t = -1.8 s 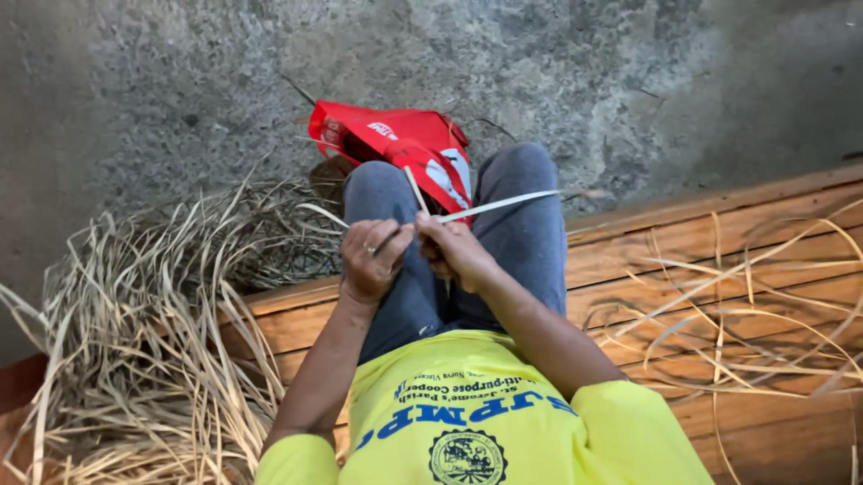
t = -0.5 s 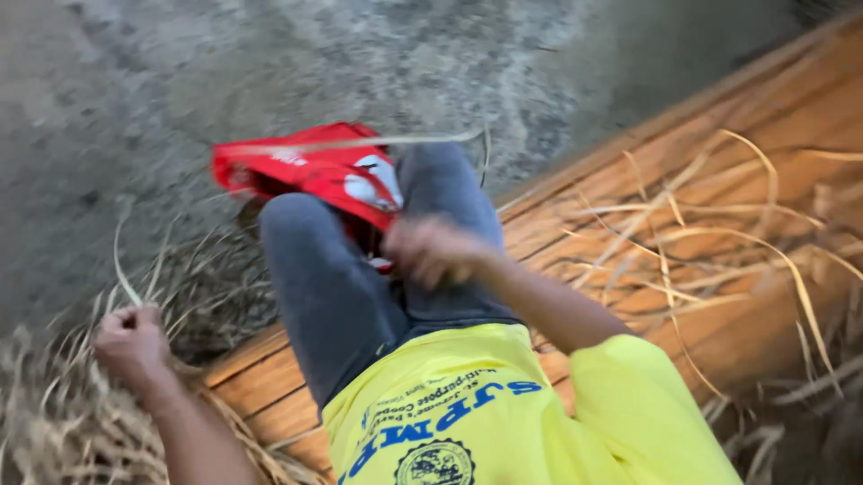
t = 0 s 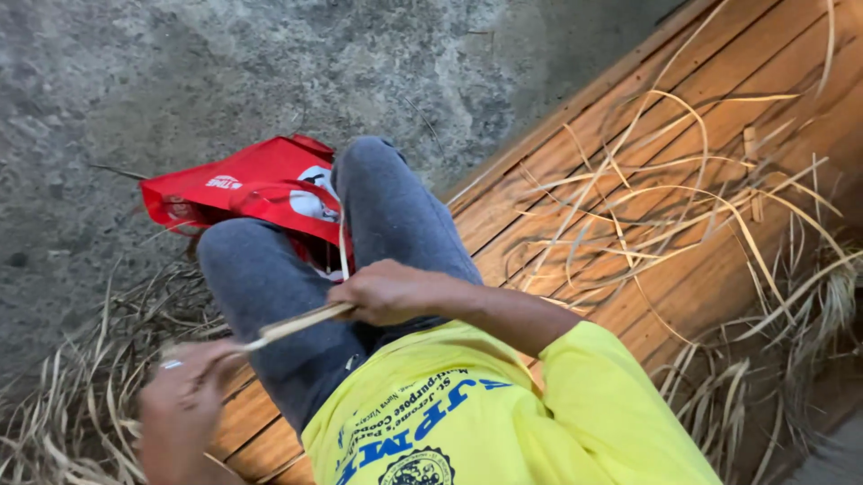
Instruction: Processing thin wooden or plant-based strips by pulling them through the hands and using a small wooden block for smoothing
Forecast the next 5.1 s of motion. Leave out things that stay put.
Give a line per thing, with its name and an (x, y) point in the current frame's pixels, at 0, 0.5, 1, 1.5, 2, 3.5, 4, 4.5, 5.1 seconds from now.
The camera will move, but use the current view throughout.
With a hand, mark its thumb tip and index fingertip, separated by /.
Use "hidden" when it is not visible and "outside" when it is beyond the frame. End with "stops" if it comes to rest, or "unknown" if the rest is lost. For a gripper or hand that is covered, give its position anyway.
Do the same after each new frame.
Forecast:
small flat wooden block: (307, 319) (479, 291) (591, 272) (461, 191) (400, 195) (372, 186) stops
left hand: (234, 364)/(233, 346) (164, 354)/(131, 331) (168, 349)/(149, 327) outside/(98, 477) (154, 476)/(146, 480) outside outside outside outside

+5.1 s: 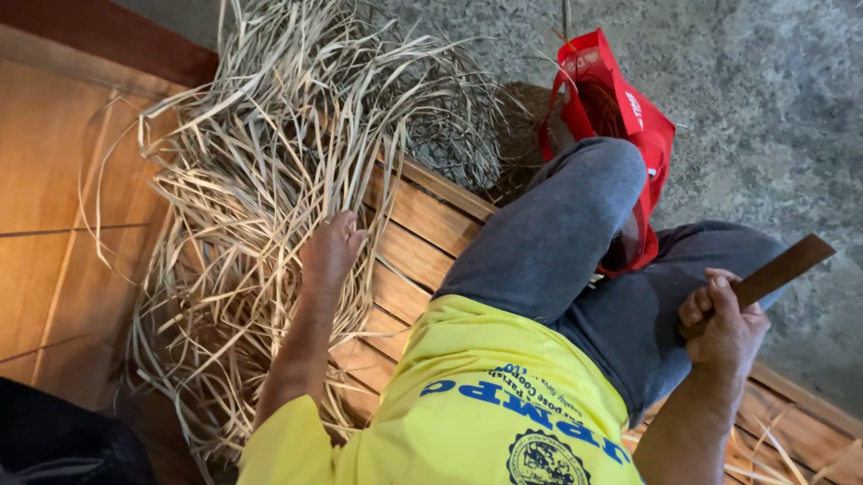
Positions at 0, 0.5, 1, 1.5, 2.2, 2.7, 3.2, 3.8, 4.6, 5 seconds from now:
small flat wooden block: (760, 282) (755, 277) (497, 256) (565, 206) outside (691, 237) (624, 216) (622, 193) (761, 272) (671, 197)
thin dried leaf strip: hidden hidden (417, 186) (463, 259) (718, 214) (640, 224) (606, 170) (636, 225) (647, 212) (662, 219)
left hand: (361, 233)/(353, 222) (322, 226)/(319, 228) (414, 273)/(418, 271) (347, 330)/(354, 324) (464, 279)/(473, 273) (564, 181)/(573, 175) (602, 172)/(610, 162) (586, 184)/(584, 175) (481, 38)/(497, 52) (624, 204)/(637, 205)
right hand: (721, 280)/(714, 275) (716, 277)/(712, 272) (501, 291)/(493, 285) (532, 218)/(525, 240) outside/(845, 309) (653, 235)/(644, 235) (631, 236)/(616, 226) (610, 216)/(613, 210) (754, 292)/(713, 282) (654, 216)/(656, 210)

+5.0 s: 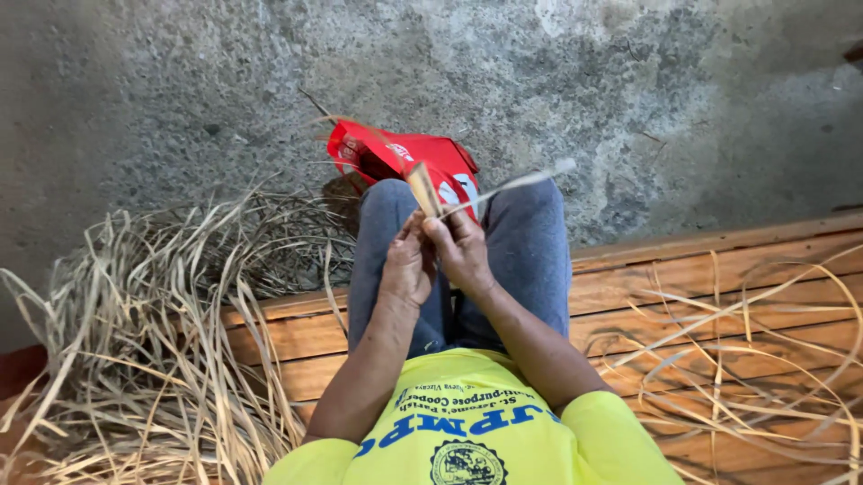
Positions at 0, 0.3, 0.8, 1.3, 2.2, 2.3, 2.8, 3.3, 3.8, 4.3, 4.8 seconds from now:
small flat wooden block: (429, 199) (418, 210) (430, 219) (455, 196) (413, 271) (424, 278) (483, 177) (360, 195) (374, 223) (409, 338) (430, 274)
thin dried leaf strip: (445, 213) (434, 224) (381, 226) (415, 207) (364, 248) (366, 254) (375, 232) (373, 225) (376, 206) (361, 268) (359, 181)
left hand: (419, 218)/(429, 211) (411, 218)/(414, 217) (312, 199)/(311, 204) (318, 196)/(357, 197) (300, 198)/(308, 203) (286, 203)/(295, 205) (354, 194)/(349, 185) (375, 198)/(371, 195) (371, 185)/(369, 190) (298, 191)/(296, 193) (302, 184)/(304, 197)
right hand: (428, 220)/(428, 214) (420, 232)/(419, 222) (440, 239)/(428, 245) (455, 221)/(446, 228) (422, 292)/(422, 295) (435, 300)/(434, 300) (480, 205)/(487, 190) (371, 225)/(376, 174) (389, 236)/(408, 226) (425, 350)/(443, 332) (444, 290)/(447, 282)

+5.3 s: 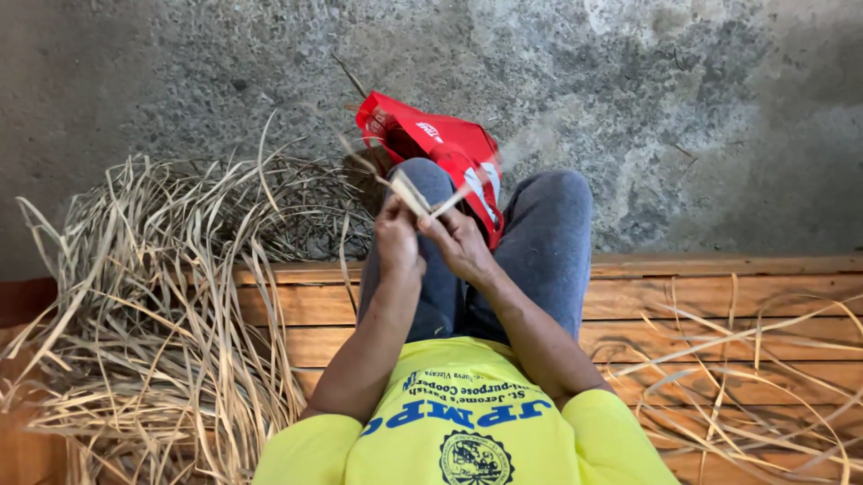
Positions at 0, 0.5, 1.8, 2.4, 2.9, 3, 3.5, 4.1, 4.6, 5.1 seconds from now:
small flat wooden block: (415, 199) (448, 278) hidden (468, 227) (448, 229) (468, 226) (565, 216) (456, 190) (454, 194) (508, 205)
thin dried leaf strip: (438, 212) (386, 243) (596, 212) (546, 213) (525, 226) (522, 228) (464, 208) (476, 205) (475, 209) (437, 210)
left hand: (412, 197)/(414, 196) (321, 189)/(316, 188) (346, 210)/(347, 211) (461, 231)/(464, 235) (443, 252)/(445, 255) (428, 244)/(429, 249) (266, 200)/(267, 204) (431, 217)/(442, 205) (434, 214)/(442, 217) (337, 179)/(333, 178)
right hand: (421, 223)/(425, 235) (462, 294)/(463, 305) (807, 249)/(828, 229) (485, 247)/(471, 253) (459, 247)/(453, 262) (476, 236)/(463, 257) (581, 205)/(553, 225) (454, 215)/(453, 221) (449, 218)/(448, 225) (508, 226)/(503, 237)

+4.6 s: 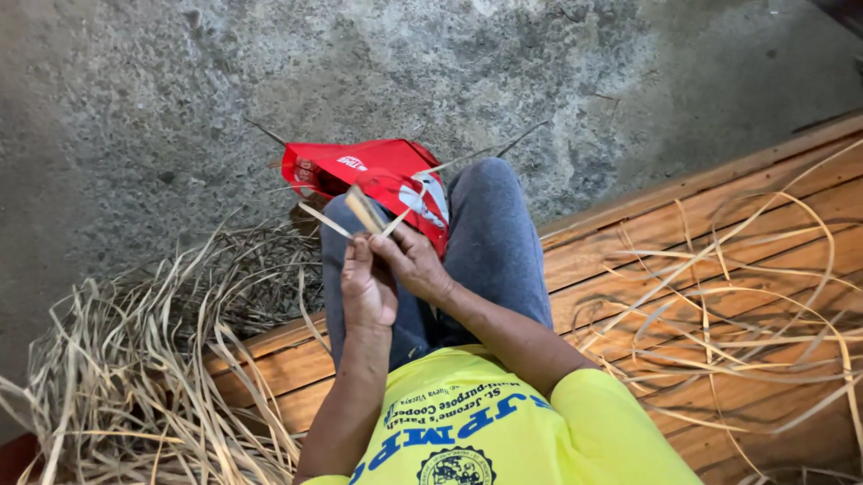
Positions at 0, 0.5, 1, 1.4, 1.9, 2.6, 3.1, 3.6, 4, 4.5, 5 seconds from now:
small flat wooden block: (368, 217) (424, 211) (590, 166) (399, 231) (370, 223) (510, 223) (419, 185) (380, 223) (403, 301) (476, 361) (422, 212)
thin dried leaf strip: (396, 224) (366, 234) (451, 204) (498, 155) (417, 219) (382, 236) (429, 203) (435, 214) (375, 259) (393, 280) (403, 281)
left hand: (360, 241)/(369, 241) (266, 233)/(260, 234) (196, 250)/(190, 250) (369, 230)/(367, 233) (363, 243)/(372, 239) (193, 238)/(202, 238) (337, 225)/(349, 227) (362, 180)/(370, 187) (304, 173)/(315, 177) (283, 182)/(295, 183) (341, 177)/(340, 173)
right hand: (371, 242)/(374, 249) (430, 231)/(431, 243) (588, 169)/(570, 187) (412, 226)/(408, 257) (377, 250)/(385, 252) (514, 225)/(498, 244) (427, 212)/(423, 225) (385, 245)/(393, 246) (412, 316)/(424, 316) (476, 373)/(486, 365) (425, 241)/(431, 233)

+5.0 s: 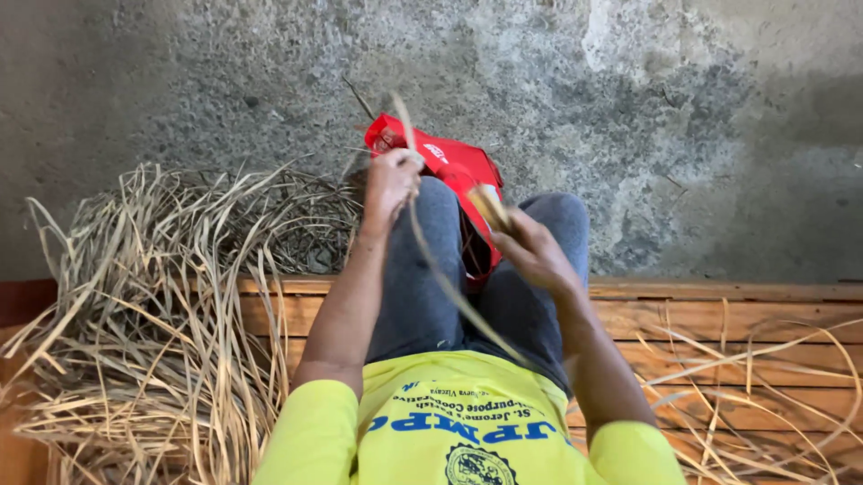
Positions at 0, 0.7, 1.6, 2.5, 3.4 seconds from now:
small flat wooden block: (495, 216) (419, 232) (590, 282) (404, 185) (492, 337)
thin dried leaf strip: (438, 276) (422, 214) (326, 156) (453, 203) (384, 297)
left hand: (417, 160)/(416, 156) (413, 162)/(416, 163) (247, 142)/(247, 146) (389, 191)/(395, 188) (249, 188)/(255, 189)
right hand: (489, 243)/(496, 238) (423, 252)/(453, 255) (584, 309)/(583, 296) (397, 209)/(417, 220) (492, 354)/(501, 357)

